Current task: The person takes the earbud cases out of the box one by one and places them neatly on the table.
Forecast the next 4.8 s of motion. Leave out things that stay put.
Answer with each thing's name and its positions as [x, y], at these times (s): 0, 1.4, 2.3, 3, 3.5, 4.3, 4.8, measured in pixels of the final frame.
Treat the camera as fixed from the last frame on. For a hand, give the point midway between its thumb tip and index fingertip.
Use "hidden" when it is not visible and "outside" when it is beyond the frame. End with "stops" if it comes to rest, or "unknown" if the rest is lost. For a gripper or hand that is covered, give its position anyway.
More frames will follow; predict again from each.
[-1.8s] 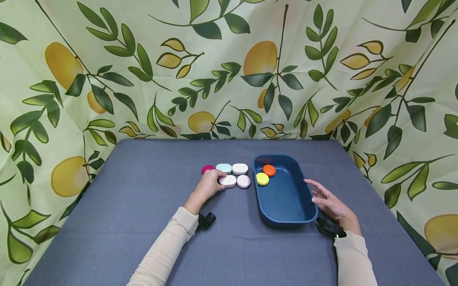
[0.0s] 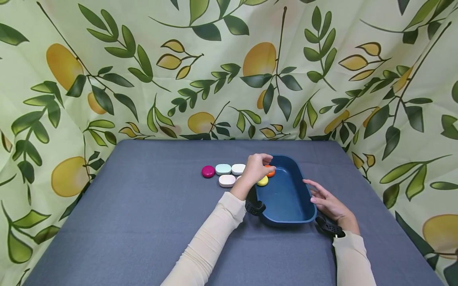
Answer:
orange round earbud case: [270, 171] [274, 172] [280, 171] [277, 167] [264, 168] [240, 169] [226, 175]
left hand: [277, 163] [277, 172] [284, 171] [281, 166] [269, 167] [243, 170] [228, 176]

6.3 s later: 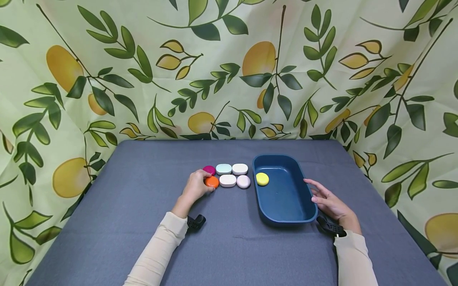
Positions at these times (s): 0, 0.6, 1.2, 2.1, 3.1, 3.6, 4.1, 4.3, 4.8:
yellow round earbud case: [262, 180] [262, 180] [262, 180] [262, 180] hidden hidden hidden [276, 182] [280, 178]
left hand: [215, 183] [212, 184] [216, 180] [265, 177] [279, 178] [280, 181] unknown

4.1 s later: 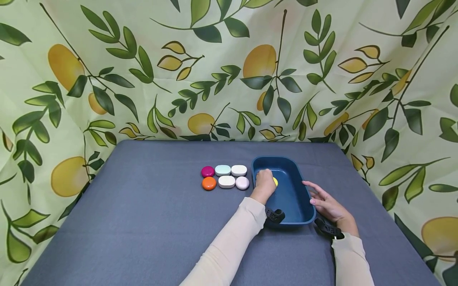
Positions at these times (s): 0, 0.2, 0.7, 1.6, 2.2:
yellow round earbud case: hidden [275, 183] [279, 179] [262, 179] [247, 186]

